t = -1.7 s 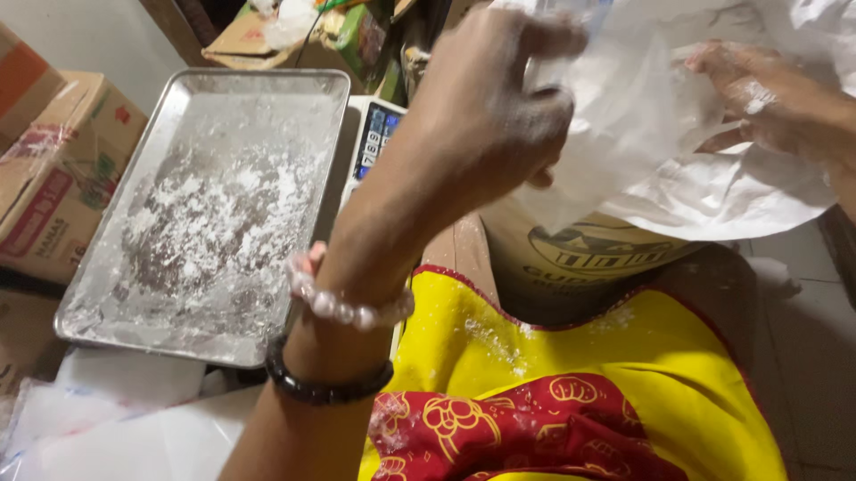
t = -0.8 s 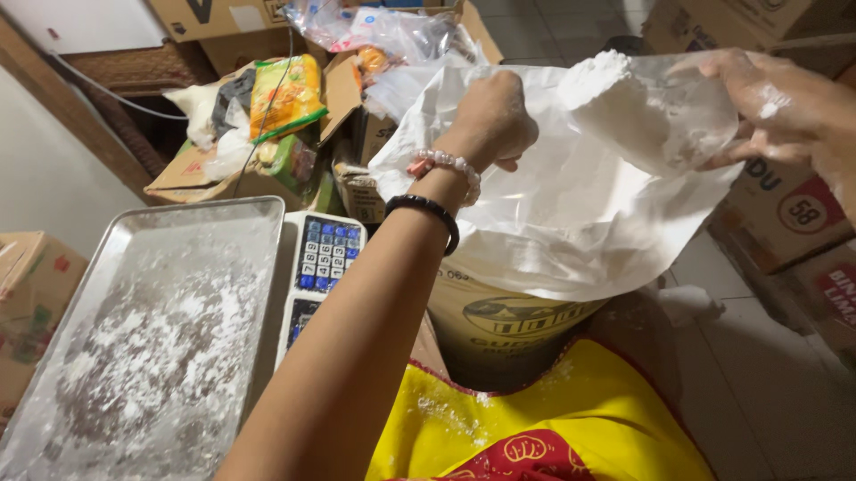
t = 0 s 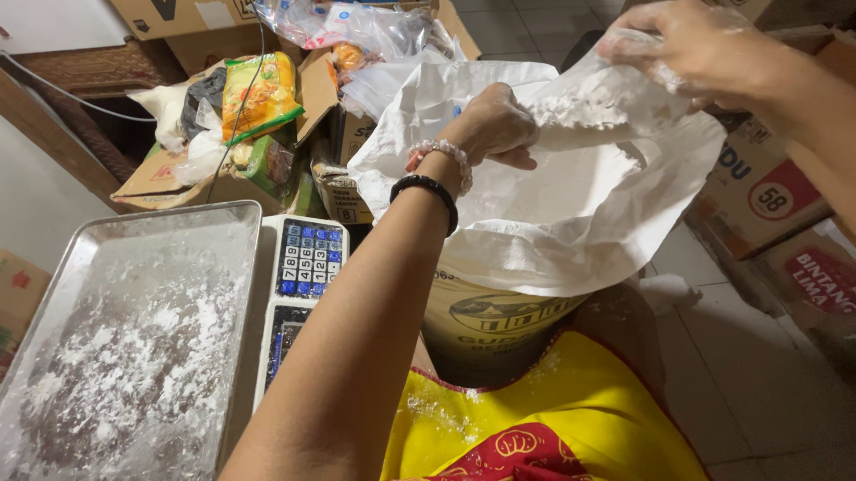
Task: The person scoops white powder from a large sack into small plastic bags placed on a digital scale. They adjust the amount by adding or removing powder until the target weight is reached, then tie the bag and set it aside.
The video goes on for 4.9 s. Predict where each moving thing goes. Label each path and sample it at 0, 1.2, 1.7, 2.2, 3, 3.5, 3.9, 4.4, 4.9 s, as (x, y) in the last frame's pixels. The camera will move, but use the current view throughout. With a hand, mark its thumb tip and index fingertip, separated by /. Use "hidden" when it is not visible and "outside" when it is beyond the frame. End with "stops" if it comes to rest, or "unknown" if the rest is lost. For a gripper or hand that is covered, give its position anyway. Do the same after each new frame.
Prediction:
small clear plastic bag: (515, 167) (513, 170) (499, 166) (486, 172) (479, 180) (481, 174) stops
translucent plastic scoop: (613, 94) (544, 107) (530, 103) (568, 134) (544, 171) (581, 119) (527, 124) (512, 131) (570, 136)
left hand: (521, 141)/(512, 139) (522, 160)/(503, 146) (492, 171)/(484, 149) (469, 176)/(459, 151) (460, 187)/(451, 166) (465, 186)/(452, 162) (468, 183)/(456, 169) (473, 183)/(461, 173) (467, 182)/(456, 167)
right hand: (605, 51)/(610, 51) (523, 74)/(545, 38) (510, 72)/(540, 48) (573, 100)/(559, 73) (546, 168)/(548, 156) (599, 68)/(602, 73) (519, 91)/(538, 71) (500, 99)/(519, 74) (570, 92)/(591, 83)

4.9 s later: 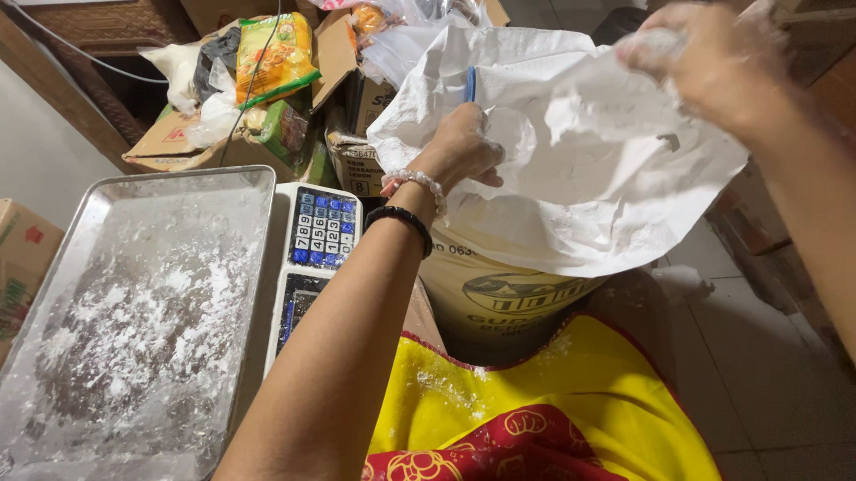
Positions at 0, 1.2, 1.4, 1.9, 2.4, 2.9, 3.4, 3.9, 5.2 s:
small clear plastic bag: (510, 144) (512, 173) (522, 172) (501, 133) (462, 91) (252, 96) (67, 279) (58, 296) (56, 299)
left hand: (495, 152)/(483, 137) (495, 154)/(481, 153) (499, 151)/(484, 150) (486, 100)/(442, 81) outside outside outside outside outside
right hand: (614, 59)/(636, 50) (518, 156)/(518, 152) (537, 146)/(526, 139) (555, 80)/(524, 70) outside outside (25, 173)/outside (3, 198)/outside outside

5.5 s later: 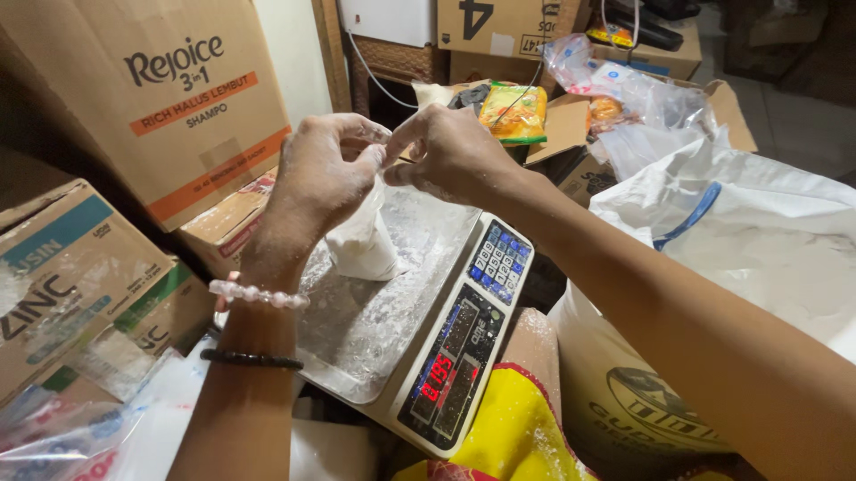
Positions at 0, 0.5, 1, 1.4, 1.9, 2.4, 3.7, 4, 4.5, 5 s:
translucent plastic scoop: hidden hidden hidden hidden hidden hidden hidden hidden (789, 247) (769, 228)
blue-handled spoon: (693, 214) (693, 214) (693, 214) (693, 214) (693, 214) (693, 214) (743, 252) (745, 330) (780, 336) (780, 336)
left hand: (380, 155)/(388, 142) (492, 158)/(493, 143) (658, 223)/(654, 204) (685, 260)/(691, 252) (677, 271)/(687, 265) (679, 265)/(689, 264) (721, 280)/(699, 283) (723, 284)/(685, 300) (717, 289)/(690, 304) (702, 284)/(682, 298)
right hand: (388, 181)/(386, 159) (495, 180)/(488, 154) (661, 223)/(653, 209) (690, 241)/(693, 214) (692, 294)/(745, 239) (692, 249)/(713, 202) (704, 297)/(696, 267) (706, 308)/(709, 287) (727, 243)/(802, 234) (700, 247)/(759, 210)

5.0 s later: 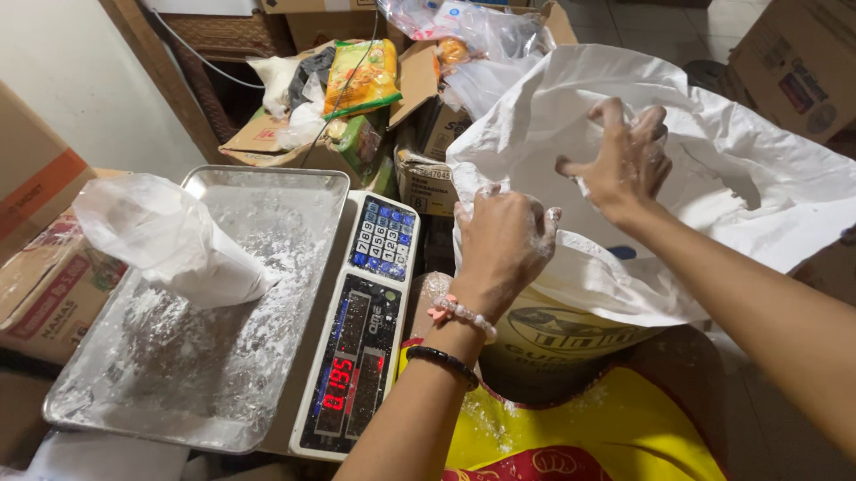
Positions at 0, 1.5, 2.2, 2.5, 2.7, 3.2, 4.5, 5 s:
small clear plastic bag: (171, 243) (171, 243) (190, 256) (180, 265) (183, 261) (182, 262) (158, 265) (146, 274)
translucent plastic scoop: (609, 140) (588, 152) (251, 122) (154, 131) (120, 130) (62, 147) (83, 115) (163, 126)
left hand: (553, 218)/(541, 234) (465, 148)/(468, 146) (104, 169)/(129, 167) (64, 216)/(65, 213) (86, 223)/(80, 221) (78, 232)/(79, 219) (51, 228)/(61, 207) (41, 189)/(65, 158)
right hand: (557, 173)/(597, 124) (655, 105)/(635, 112) (250, 47)/(272, 49) (126, 75)/(148, 48) (73, 87)/(89, 35) (16, 124)/outside (41, 68)/(54, 4) (146, 69)/(171, 32)

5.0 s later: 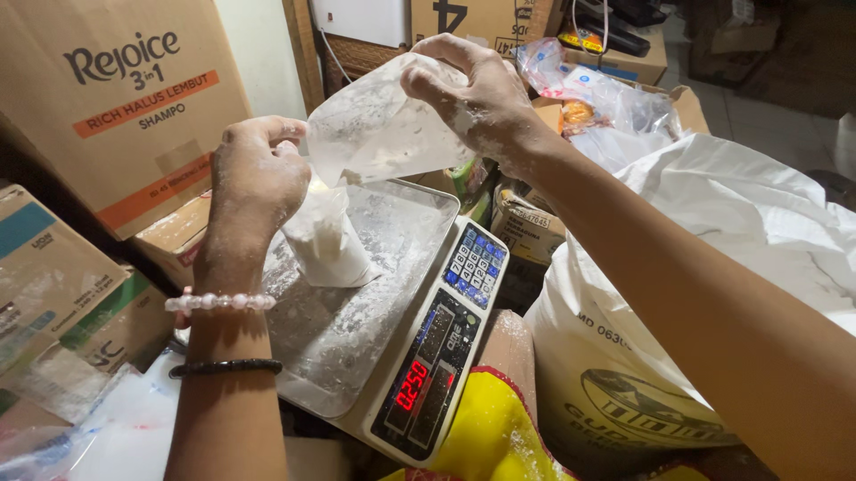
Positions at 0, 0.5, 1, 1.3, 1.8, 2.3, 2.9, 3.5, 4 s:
small clear plastic bag: (324, 234) (339, 222) stops
translucent plastic scoop: (388, 123) (487, 134) (691, 182) (743, 239) (704, 244) (701, 246) (707, 270) hidden hidden
left hand: (288, 149)/(304, 130) (384, 156)/(403, 134) (533, 192)/(566, 168) (620, 240)/(645, 223) (630, 277)/(631, 271) (642, 282)/(638, 282) (643, 286)/(644, 274) (629, 242)/(633, 231) (460, 202)/(471, 191)
right hand: (404, 80)/(416, 55) (515, 95)/(519, 77) (734, 146)/(732, 138) (762, 221)/(786, 200) (670, 248)/(701, 217) (667, 250)/(697, 217) (736, 242)/(745, 241) (696, 231)/(730, 202) (469, 214)/(468, 206)

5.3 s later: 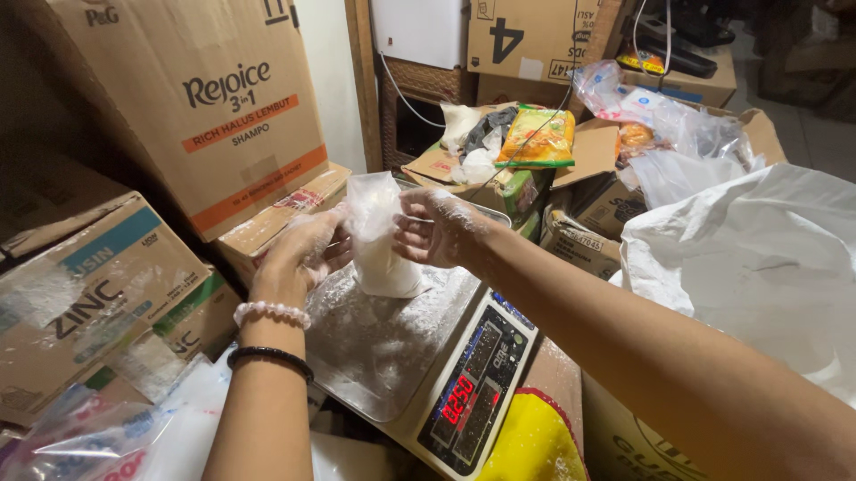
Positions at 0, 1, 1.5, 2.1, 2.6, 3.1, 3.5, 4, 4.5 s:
small clear plastic bag: (379, 238) (389, 229) (392, 240) (391, 232) (402, 240) (398, 236) (405, 247) (401, 249) (390, 245)
left hand: (346, 206)/(353, 217) (338, 174)/(340, 179) (355, 186)/(347, 182) (340, 189)/(338, 183) (380, 181)/(373, 171) (414, 257)/(394, 209) (396, 211)/(401, 234) (401, 210)/(394, 223) (364, 194)/(380, 212)
right hand: (397, 201)/(403, 209) (412, 156)/(426, 158) (429, 164)/(415, 159) (430, 130)/(424, 118) (371, 261)/(364, 207) (353, 215)/(371, 211) (378, 219)/(375, 201) (384, 206)/(375, 200) (373, 196)/(362, 208)

